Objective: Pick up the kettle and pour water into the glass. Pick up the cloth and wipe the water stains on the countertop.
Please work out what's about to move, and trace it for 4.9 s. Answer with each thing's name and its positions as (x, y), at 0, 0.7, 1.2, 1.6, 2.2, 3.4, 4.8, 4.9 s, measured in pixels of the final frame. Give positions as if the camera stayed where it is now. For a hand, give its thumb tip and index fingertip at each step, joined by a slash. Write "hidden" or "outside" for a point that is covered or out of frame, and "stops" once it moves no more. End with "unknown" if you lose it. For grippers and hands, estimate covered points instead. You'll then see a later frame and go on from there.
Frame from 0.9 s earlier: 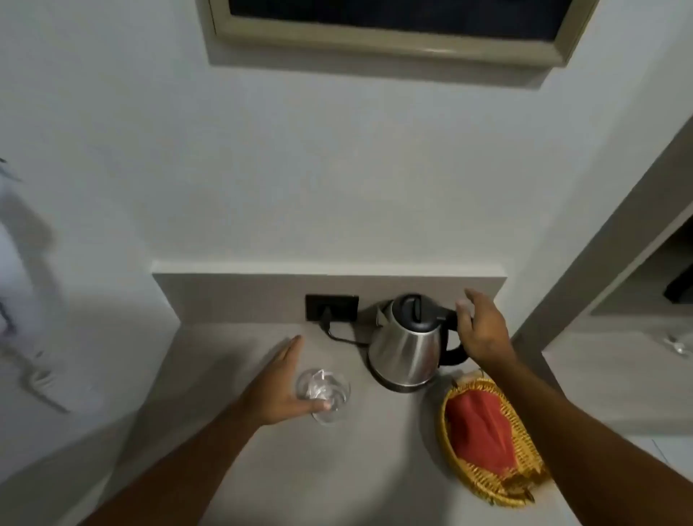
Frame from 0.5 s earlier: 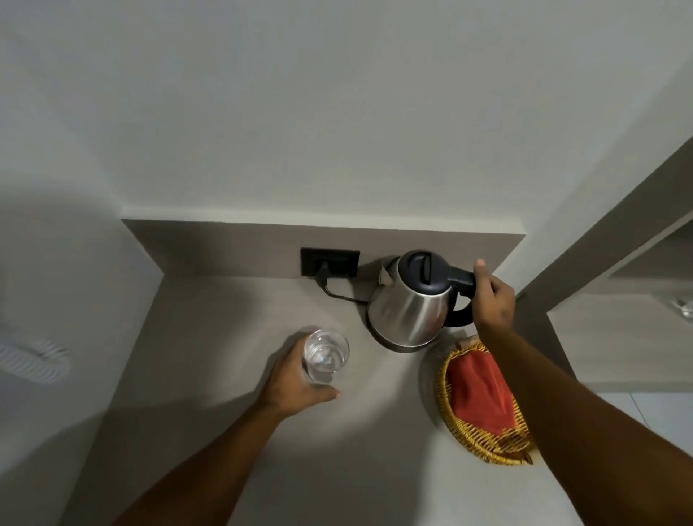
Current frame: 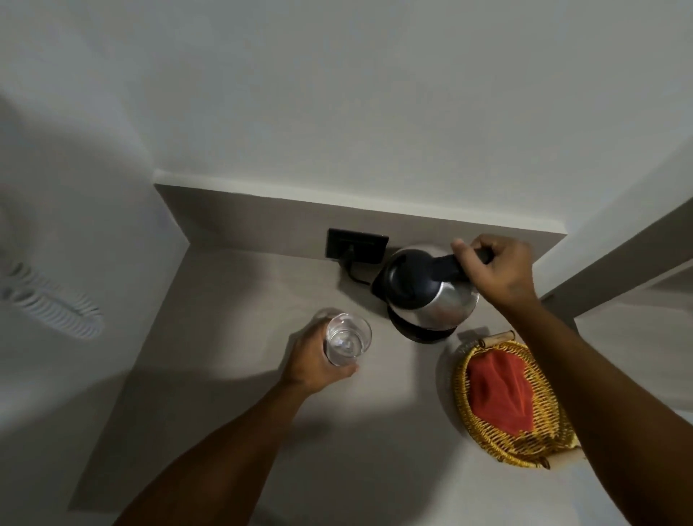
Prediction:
steel kettle with black handle: (429, 287) (409, 273) (404, 257) (408, 255) (409, 290) (442, 291) stops
red cloth: (500, 390) (500, 390) (500, 390) (500, 390) (500, 390) (500, 390) (393, 360) (393, 360)
left hand: (357, 372)/(342, 323) (364, 372)/(341, 330) (363, 372)/(339, 328) (363, 372)/(339, 325) (363, 373)/(344, 325) (353, 373)/(326, 316) (361, 369)/(345, 317) (365, 364)/(350, 318)
right hand: (456, 239)/(461, 263) (355, 283)/(398, 275) (345, 285)/(390, 273) (352, 283)/(393, 270) (393, 267)/(427, 277) (527, 311)/(518, 317) (376, 371)/(392, 348) (375, 371)/(391, 347)

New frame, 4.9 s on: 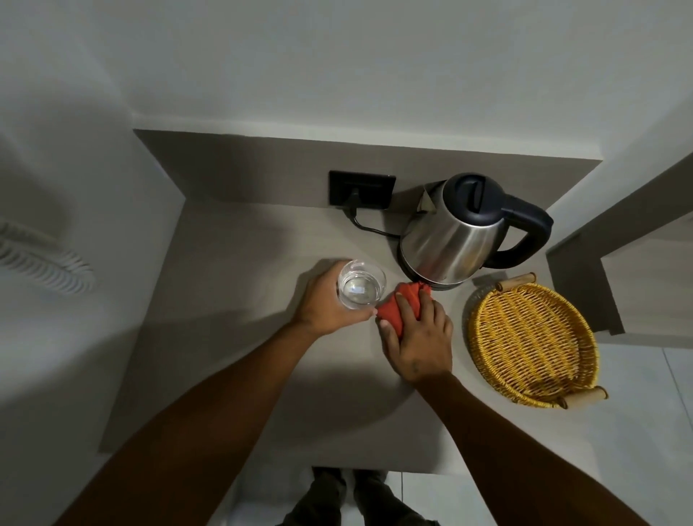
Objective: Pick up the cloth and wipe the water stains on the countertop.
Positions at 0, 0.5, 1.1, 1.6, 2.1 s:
clear drinking glass: (361, 285) (334, 244) (321, 259) (344, 286) (351, 289)
red cloth: (403, 307) (341, 290) (328, 320) (399, 304) (453, 303)
left hand: (373, 312)/(357, 267) (356, 274)/(333, 227) (342, 287)/(323, 242) (359, 314)/(341, 269) (365, 318)/(350, 271)
right hand: (384, 319)/(401, 295) (316, 301)/(327, 284) (310, 343)/(316, 314) (383, 320)/(395, 297) (435, 313)/(451, 289)

